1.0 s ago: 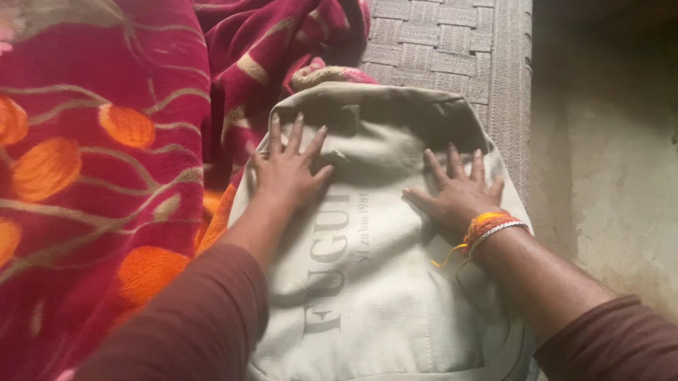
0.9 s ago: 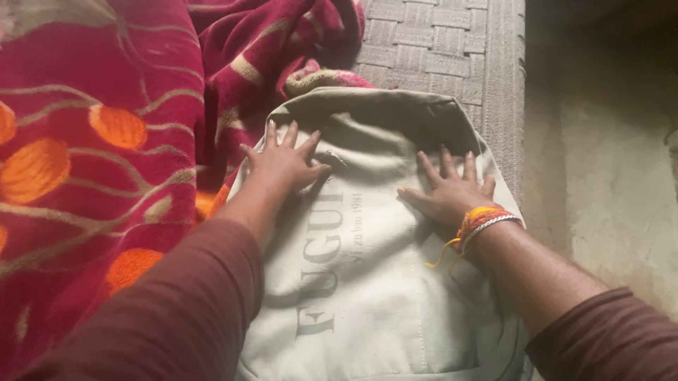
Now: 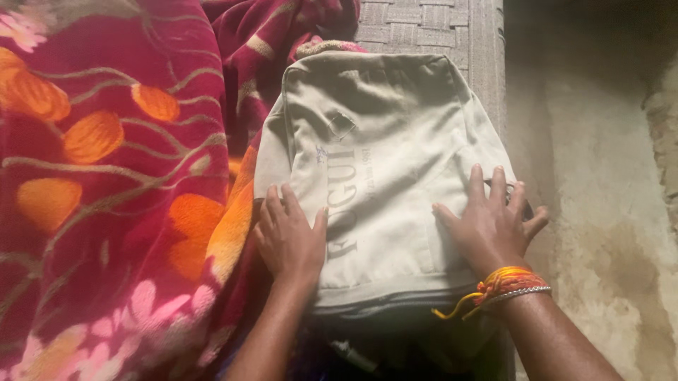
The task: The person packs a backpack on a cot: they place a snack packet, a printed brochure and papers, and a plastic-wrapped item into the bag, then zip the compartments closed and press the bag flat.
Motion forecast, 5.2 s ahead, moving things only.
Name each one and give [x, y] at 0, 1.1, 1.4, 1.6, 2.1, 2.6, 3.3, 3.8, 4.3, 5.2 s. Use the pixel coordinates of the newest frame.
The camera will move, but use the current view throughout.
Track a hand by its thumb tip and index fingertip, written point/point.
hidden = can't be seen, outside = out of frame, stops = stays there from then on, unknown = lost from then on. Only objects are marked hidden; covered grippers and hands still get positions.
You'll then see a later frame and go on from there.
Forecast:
light grey-green backpack: [383, 190] [396, 217] [394, 212] [410, 213] stops
left hand: [326, 209]/[280, 183] [340, 240]/[310, 203] [369, 275]/[343, 235] [354, 250]/[333, 217] [380, 213]/[338, 158] [384, 201]/[340, 137] [383, 193]/[341, 129] [445, 174]/[409, 89] outside unknown
right hand: [435, 210]/[477, 167] [447, 218]/[464, 171] [421, 257]/[432, 220] [432, 233]/[454, 188] [460, 198]/[487, 147] [487, 186]/[517, 130] [496, 169]/[528, 113] [602, 133]/[648, 64] outside unknown

